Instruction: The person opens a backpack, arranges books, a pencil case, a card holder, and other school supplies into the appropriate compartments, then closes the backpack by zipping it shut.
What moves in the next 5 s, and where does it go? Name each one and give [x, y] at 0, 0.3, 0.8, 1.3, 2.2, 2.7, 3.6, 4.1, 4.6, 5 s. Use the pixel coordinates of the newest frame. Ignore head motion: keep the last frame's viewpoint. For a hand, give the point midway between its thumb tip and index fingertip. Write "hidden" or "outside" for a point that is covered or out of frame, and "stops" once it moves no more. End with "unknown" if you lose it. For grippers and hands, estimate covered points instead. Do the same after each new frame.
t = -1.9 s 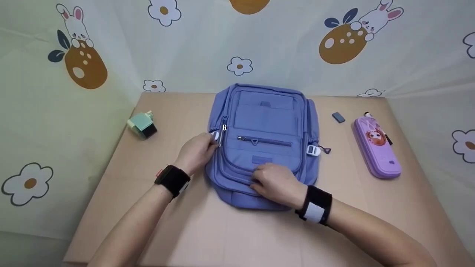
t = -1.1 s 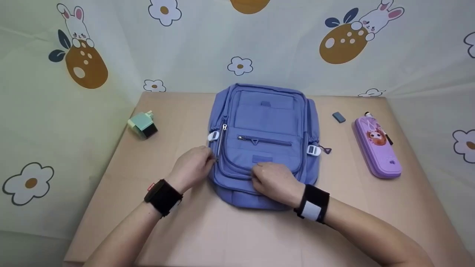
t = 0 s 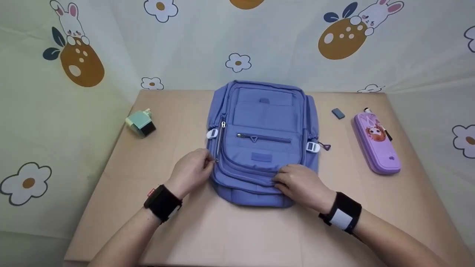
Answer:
left hand: [209, 165] [210, 168] [224, 179] [223, 179] [238, 184] [252, 188] [225, 175] stops
right hand: [271, 186] [273, 181] [273, 180] [289, 181] [289, 178] [288, 180] [285, 179] [242, 193] [252, 188] [263, 184]

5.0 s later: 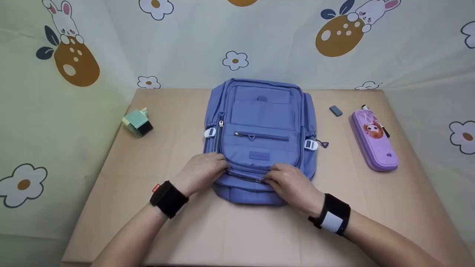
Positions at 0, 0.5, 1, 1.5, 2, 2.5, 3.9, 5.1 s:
left hand: [224, 172] [224, 172] [245, 179] [258, 181] [256, 180] [263, 181] [278, 178] [296, 172]
right hand: [261, 182] [286, 183] [284, 183] [284, 182] [302, 176] [301, 175] [308, 156] [310, 152]

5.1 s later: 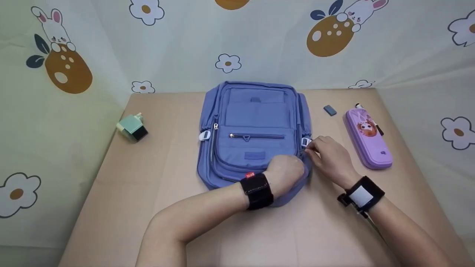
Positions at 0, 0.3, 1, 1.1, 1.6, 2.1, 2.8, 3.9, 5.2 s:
purple cartoon pencil case: [368, 138] [368, 138] [368, 138] [368, 138] [368, 138] [368, 138] [368, 138] [368, 137] [294, 148]
left hand: [291, 172] [290, 172] [288, 174] [288, 175] [277, 179] [253, 172] [228, 135] [215, 122] [219, 106]
right hand: [305, 153] [305, 148] [302, 125] [303, 126] [295, 157] [284, 167] [295, 124] [365, 141] [314, 162]

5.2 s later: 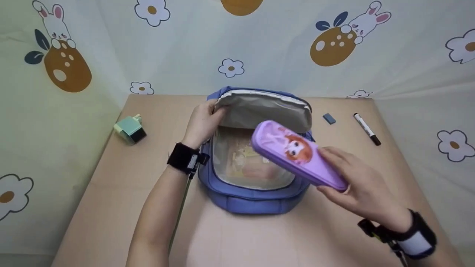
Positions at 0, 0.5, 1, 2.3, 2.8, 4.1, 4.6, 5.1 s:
purple cartoon pencil case: [300, 156] [262, 148] [255, 137] stops
mint green pencil sharpener: [130, 130] [130, 130] [130, 130] [130, 130] [130, 130] [134, 129] [156, 131] [199, 154]
left hand: [224, 111] [226, 103] [225, 107] [223, 115] [199, 116] [131, 133] [150, 134] [195, 155]
right hand: [319, 170] [269, 157] [264, 143] [298, 120] [297, 117] stops

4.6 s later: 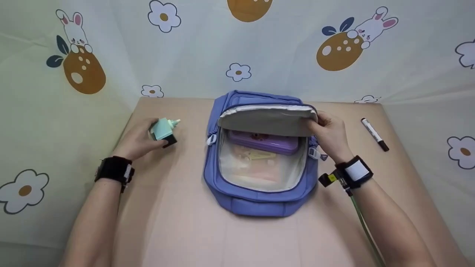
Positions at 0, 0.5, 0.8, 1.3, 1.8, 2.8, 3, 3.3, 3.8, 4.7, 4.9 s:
mint green pencil sharpener: [164, 131] [204, 154] [244, 162] [263, 164] [262, 167] [262, 167] [262, 167] hidden hidden hidden hidden
left hand: [159, 135] [201, 156] [241, 162] [259, 164] [262, 154] [237, 148] [237, 161] [234, 176] [230, 187] [282, 192] [285, 193]
right hand: [302, 119] [302, 118] [301, 119] [302, 119] [302, 122] [301, 154] [300, 166] [296, 180] [291, 191] [295, 191] [297, 185]

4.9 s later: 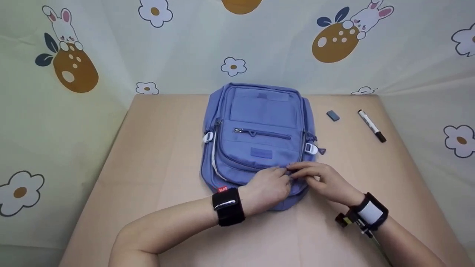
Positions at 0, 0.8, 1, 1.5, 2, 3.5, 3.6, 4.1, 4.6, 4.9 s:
left hand: [283, 187] [278, 188] [278, 188] [278, 187] [278, 187] [278, 187] [278, 187] [278, 182] [274, 185] [273, 185]
right hand: [295, 179] [305, 133] [304, 133] [307, 133] [308, 145] [307, 164] stops

